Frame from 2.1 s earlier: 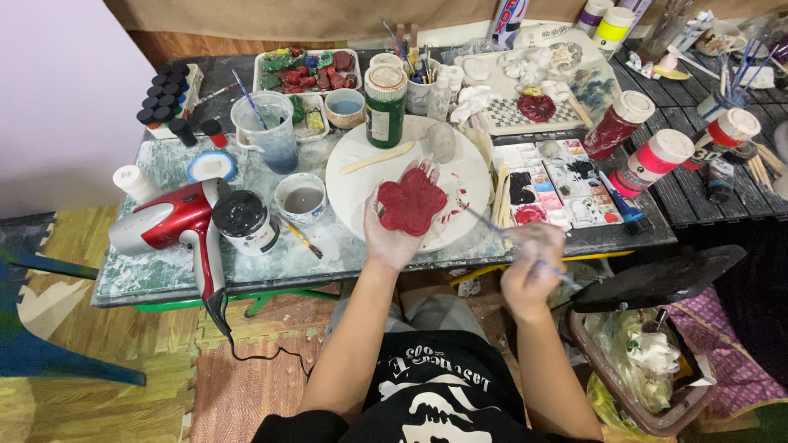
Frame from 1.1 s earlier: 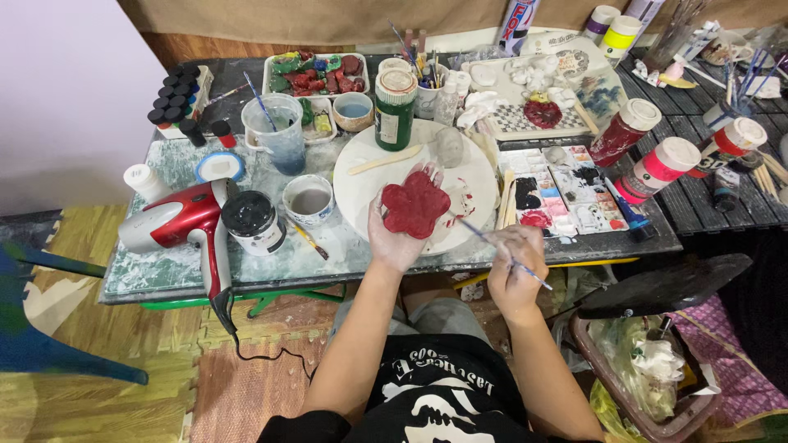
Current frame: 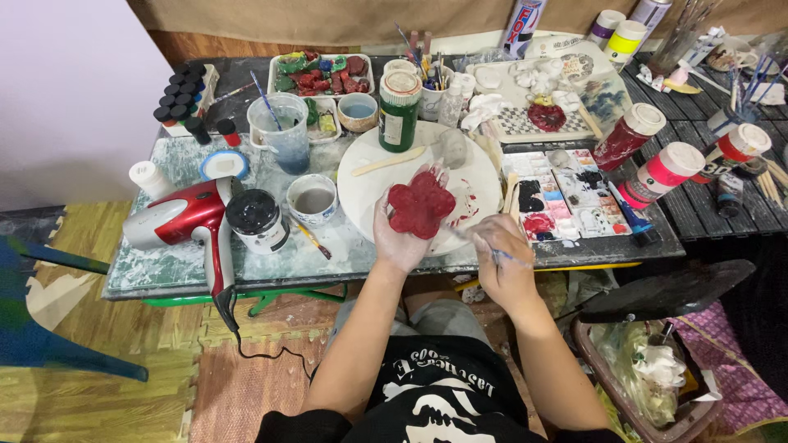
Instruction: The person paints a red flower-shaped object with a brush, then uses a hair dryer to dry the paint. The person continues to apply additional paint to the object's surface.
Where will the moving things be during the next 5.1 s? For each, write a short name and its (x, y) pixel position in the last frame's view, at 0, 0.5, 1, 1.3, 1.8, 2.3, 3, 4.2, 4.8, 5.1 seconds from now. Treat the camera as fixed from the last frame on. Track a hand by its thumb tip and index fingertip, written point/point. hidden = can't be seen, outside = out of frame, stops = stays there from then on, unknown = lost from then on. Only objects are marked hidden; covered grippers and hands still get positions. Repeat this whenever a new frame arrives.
blue-handled paintbrush: (483, 245) (472, 231) (487, 235) (486, 233) (603, 235) (600, 247) (565, 234) (491, 229) (492, 232) (522, 213)
right hand: (476, 232)/(471, 232) (460, 225)/(458, 220) (464, 222)/(462, 222) (481, 220)/(476, 221) (622, 228)/(603, 231) (615, 238)/(604, 241) (570, 226)/(563, 229) (482, 215)/(479, 215) (495, 218)/(484, 221) (515, 206)/(513, 191)

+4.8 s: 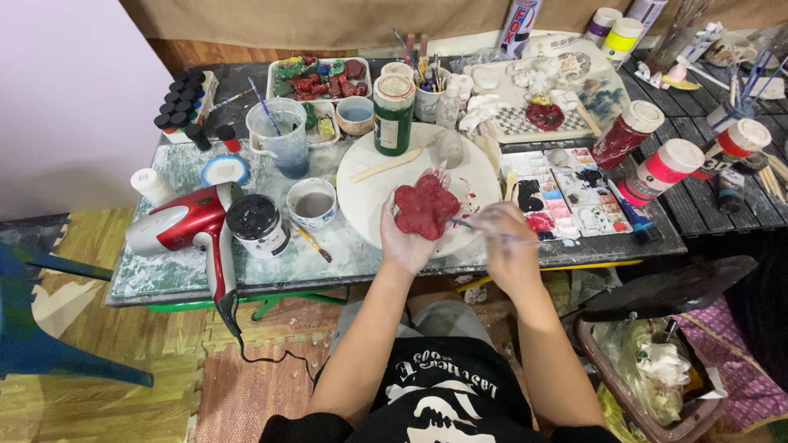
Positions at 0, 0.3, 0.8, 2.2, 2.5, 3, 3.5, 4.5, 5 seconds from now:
red flower-shaped clay piece: (426, 207) (417, 205) (368, 198) (71, 336) (77, 329) (343, 209) (402, 196) (395, 210) (401, 217)
blue-handled paintbrush: (492, 233) (519, 212) (440, 209) (448, 238) stops
red and silver hair dryer: (191, 223) (191, 223) (191, 223) (145, 235) (189, 131) (511, 114) (546, 146) (489, 191) (483, 200)
left hand: (393, 192)/(429, 171) (383, 193)/(417, 169) (323, 194)/(356, 163) outside/(7, 306) (1, 371)/(7, 292) (300, 202)/(333, 167) (369, 185)/(400, 160) (370, 191)/(407, 165) (377, 194)/(413, 167)
right hand: (494, 218)/(483, 221) (514, 205)/(512, 191) (454, 228)/(448, 213) (182, 272)/(192, 239) (250, 205)/(264, 167) (494, 201)/(454, 176) (517, 219)/(546, 193) (505, 239)/(527, 208) (504, 239)/(527, 215)

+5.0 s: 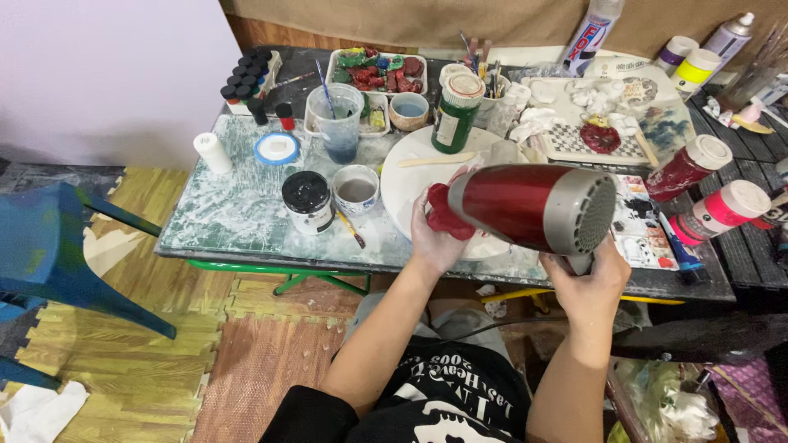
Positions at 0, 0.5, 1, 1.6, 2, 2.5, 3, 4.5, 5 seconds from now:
red flower-shaped clay piece: (446, 213) (452, 213) (445, 210) (431, 201) (447, 214) (447, 215) (452, 204) (272, 207) (368, 190)
red and silver hair dryer: (532, 208) (515, 194) (513, 188) (493, 206) (508, 191) (510, 193) (552, 174) (230, 188) (246, 188)
left hand: (427, 186)/(466, 166) (429, 189)/(468, 170) (422, 187)/(455, 171) (419, 190)/(458, 174) (429, 189)/(463, 174) (429, 192)/(464, 170) (423, 189)/(456, 168) (204, 212)/(235, 157) (323, 176)/(365, 142)
right hand: (548, 250)/(576, 229) (540, 240)/(571, 213) (541, 234)/(572, 207) (525, 248)/(557, 219) (536, 237)/(571, 212) (541, 240)/(572, 213) (563, 229)/(596, 212) (241, 239)/(242, 197) (327, 278)/(309, 245)

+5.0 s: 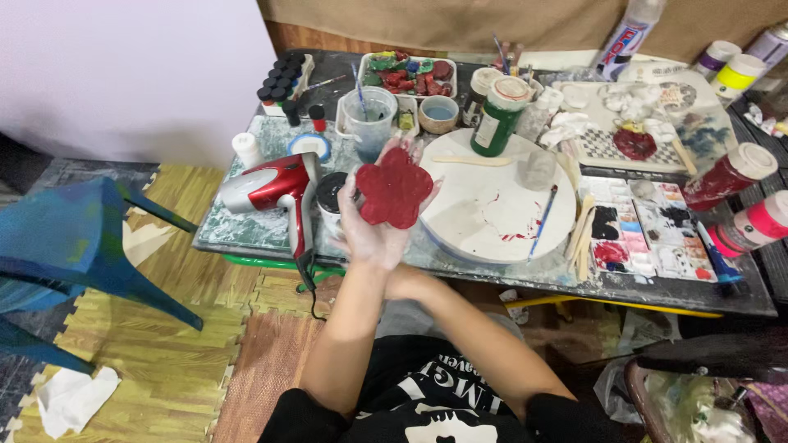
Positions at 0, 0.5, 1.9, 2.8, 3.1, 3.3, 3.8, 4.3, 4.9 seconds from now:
red flower-shaped clay piece: (393, 188) (472, 189) (480, 212) stops
blue-handled paintbrush: (543, 220) (543, 220) (543, 220) (559, 197) (604, 185) (615, 151) (378, 73) (375, 80) (406, 30)
clear plastic rinse cup: (369, 121) (369, 121) (369, 121) (369, 121) (369, 121) (369, 121) (369, 121) (373, 116) (407, 97)
left hand: (352, 173)/(394, 140) (490, 192)/(485, 163) (466, 244)/(463, 178) (491, 234)/(486, 170) (489, 238)/(484, 173) (481, 217)/(465, 151) (375, 138)/(328, 59) (386, 129)/(352, 72) (414, 125)/(385, 56)
right hand: (349, 274)/(333, 241) (567, 282)/(550, 256) (543, 227)/(554, 192) (552, 259)/(563, 248) (599, 234)/(606, 212) (649, 188)/(639, 181) (382, 76)/(384, 79) (376, 88)/(380, 93) (426, 62)/(419, 50)

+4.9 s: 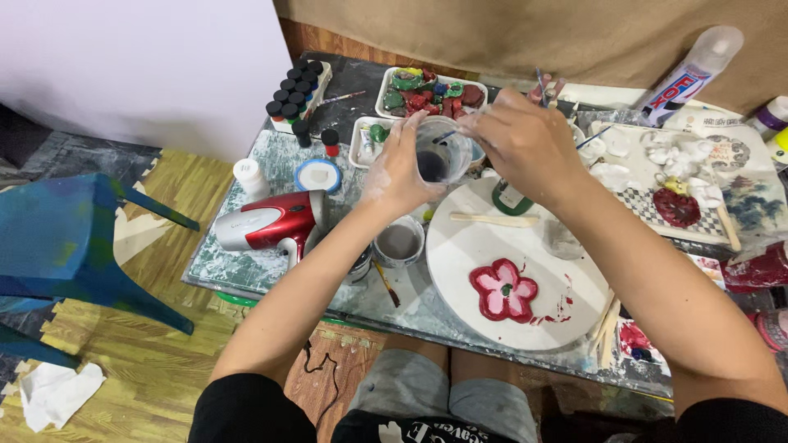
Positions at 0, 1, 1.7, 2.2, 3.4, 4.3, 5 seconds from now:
blue-handled paintbrush: (458, 130) (456, 131) (459, 132) (612, 162) (641, 298) (701, 346) (617, 184)
clear plastic rinse cup: (438, 151) (445, 156) (439, 157) (415, 157) (407, 155) stops
left hand: (444, 188)/(420, 110) (451, 194)/(430, 116) (445, 195)/(423, 120) (429, 178)/(391, 120) (498, 326)/(518, 252) stops
right hand: (471, 136)/(465, 123) (456, 134)/(465, 127) (471, 137)/(466, 129) (678, 137)/(662, 149) (675, 294)/(667, 298) (734, 344)/(707, 342) (630, 181)/(632, 179)

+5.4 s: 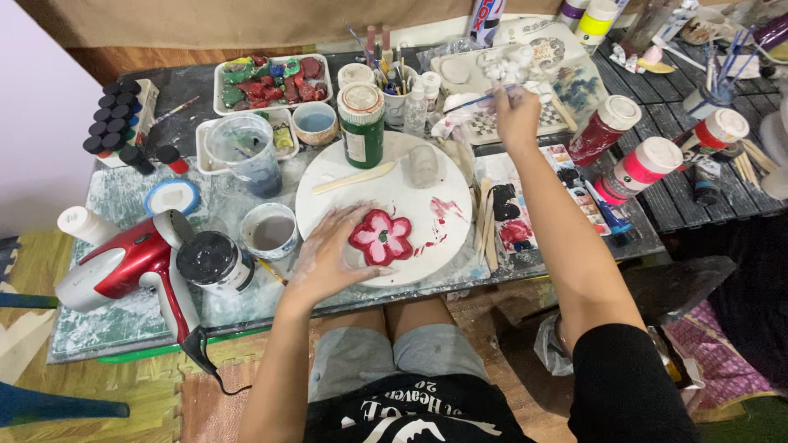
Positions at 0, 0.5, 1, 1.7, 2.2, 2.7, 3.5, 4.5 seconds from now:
blue-handled paintbrush: (478, 100) (503, 83) (660, 270) (633, 282) (632, 284) (607, 263) (592, 236) (598, 234)
left hand: (384, 273)/(368, 204) (388, 271)/(371, 207) (393, 262)/(377, 206) (385, 245)/(369, 197) (489, 303)/(501, 293) (505, 274)/(518, 254) (503, 273)/(513, 252) (502, 271)/(508, 248)
right hand: (495, 87)/(489, 97) (523, 75)/(512, 85) (666, 257)/(658, 249) (627, 267)/(619, 267) (624, 267)/(621, 264) (602, 254)/(599, 256) (591, 234)/(593, 232) (595, 230)/(598, 232)

